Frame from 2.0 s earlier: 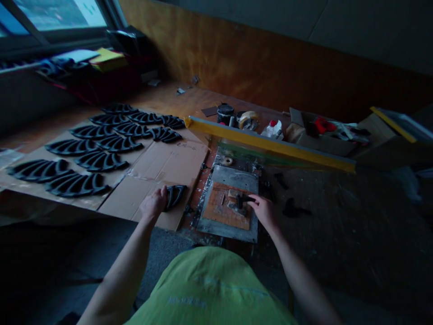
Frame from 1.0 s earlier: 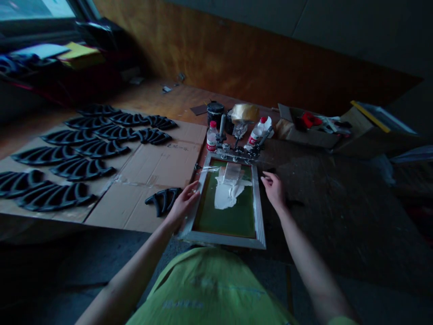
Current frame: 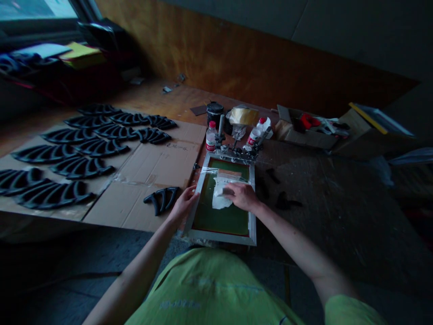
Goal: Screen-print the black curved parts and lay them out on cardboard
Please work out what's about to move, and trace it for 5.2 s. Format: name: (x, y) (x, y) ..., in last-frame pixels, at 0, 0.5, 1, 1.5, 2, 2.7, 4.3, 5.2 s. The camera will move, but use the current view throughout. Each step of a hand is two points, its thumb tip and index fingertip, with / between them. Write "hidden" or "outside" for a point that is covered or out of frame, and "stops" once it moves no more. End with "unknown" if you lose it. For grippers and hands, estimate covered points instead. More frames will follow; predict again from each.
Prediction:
screen-printing frame with green mesh: (224, 199) (250, 148) (254, 147) (254, 147) (254, 147) (229, 202) (239, 173) (238, 146)
small squeegee: (228, 187) hidden hidden hidden hidden (240, 141) stops
black curved part: hidden (227, 198) (204, 201) (137, 208) (144, 206) stops
black curved part: (262, 189) (262, 189) (262, 189) (263, 186) (261, 188) hidden (230, 199) (124, 216)
left hand: (200, 193)/(198, 188) (183, 139)/(202, 145) (210, 200)/(214, 204) (147, 204)/(144, 216) (170, 176)/(170, 183) (194, 183)/(198, 182) (187, 151)/(199, 156) (137, 210)/(141, 216)
right hand: (226, 197)/(223, 191) (248, 186)/(250, 186) (219, 202)/(220, 203) (264, 191)/(265, 185) (264, 196)/(261, 188) unknown

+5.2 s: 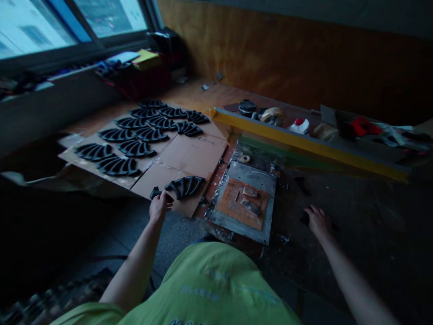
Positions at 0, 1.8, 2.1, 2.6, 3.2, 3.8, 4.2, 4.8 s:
nested bunch of black curved parts: (187, 186) (178, 143) (177, 139) (179, 141) stops
black curved part: (307, 217) (245, 198) (244, 198) (243, 197) (242, 197) (247, 199) stops
black curved part: (302, 185) (302, 185) (302, 185) (302, 185) (302, 185) (302, 185) (302, 185) (302, 206)
black curved part: hidden hidden (321, 219) (321, 219) (321, 219) (315, 219) (291, 219) (291, 219)
left hand: (167, 191)/(169, 196) (184, 161)/(186, 153) (178, 152)/(180, 146) unknown
right hand: (312, 214)/(303, 210) (245, 199)/(245, 195) (247, 200)/(243, 193) (245, 199)/(241, 191) (245, 198)/(242, 191) (317, 220)/(311, 215) (296, 192)/(296, 190) (296, 211)/(292, 209)

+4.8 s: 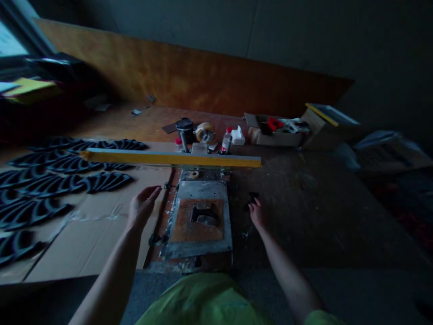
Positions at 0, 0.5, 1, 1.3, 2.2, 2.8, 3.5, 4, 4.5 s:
screen-printing frame with green mesh: (179, 160) (179, 160) (179, 160) (179, 160) (179, 160) (192, 214) (197, 213) (199, 212) (208, 181)
small squeegee: (198, 149) (198, 149) (198, 149) (198, 149) (198, 149) (198, 149) (192, 222) (192, 215) (189, 168)
right hand: (250, 205)/(248, 204) (316, 221)/(327, 217) (301, 239)/(301, 234) (225, 211)/(224, 201) (189, 232)/(189, 212) (231, 184)/(232, 177) (199, 221)/(198, 224) (194, 219)/(194, 215) (223, 192)/(227, 193)

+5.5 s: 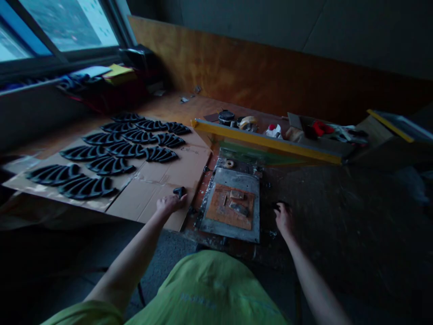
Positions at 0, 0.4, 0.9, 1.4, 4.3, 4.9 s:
screen-printing frame with green mesh: (260, 147) (256, 144) (231, 200) (230, 201) (235, 197) (231, 200)
small squeegee: (245, 154) (245, 154) (245, 154) (233, 206) (241, 167) (234, 207)
black curved part: (278, 208) (230, 200) hidden hidden hidden (172, 196)
left hand: (190, 194)/(183, 201) (202, 137)/(213, 148) (209, 195)/(206, 187) (209, 196)/(207, 190) (203, 180)/(208, 182) (209, 197)/(206, 192)
right hand: (276, 211)/(273, 206) (233, 202)/(229, 201) (256, 182)/(258, 173) (238, 207)/(234, 209) (268, 185)/(265, 179) (238, 209)/(233, 210)

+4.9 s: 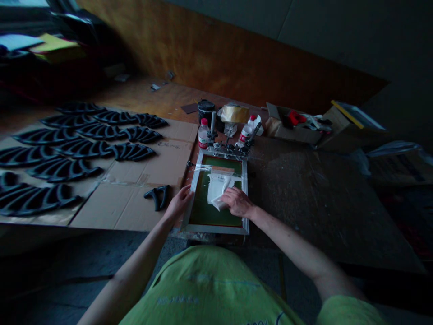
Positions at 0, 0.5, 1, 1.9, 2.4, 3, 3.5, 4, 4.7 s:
screen-printing frame with green mesh: (219, 192) (220, 192) (225, 180) (246, 135) stops
small squeegee: (222, 200) (221, 182) (228, 140) hidden hidden hidden hidden hidden hidden
black curved part: (267, 192) (267, 192) (267, 192) (225, 195) (230, 188) (221, 193) (188, 195) (133, 204) (142, 198)
right hand: (226, 200)/(221, 202) (219, 189)/(218, 182) (242, 181)/(243, 182) (224, 192)/(229, 191) (230, 189)/(230, 188) (215, 210)/(214, 203) (204, 215)/(200, 214) (209, 208)/(206, 211) (215, 208)/(212, 210)

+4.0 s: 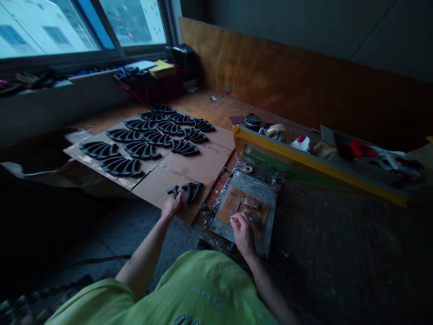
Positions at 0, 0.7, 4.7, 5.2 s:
black curved part: (175, 191) (180, 189) (193, 187) (194, 187)
left hand: (182, 193)/(181, 201) (191, 192)/(178, 197) (222, 191)/(215, 188) unknown
right hand: (233, 220)/(230, 221) (239, 222)/(236, 223) (289, 246)/(285, 244) (296, 244)/(293, 243)

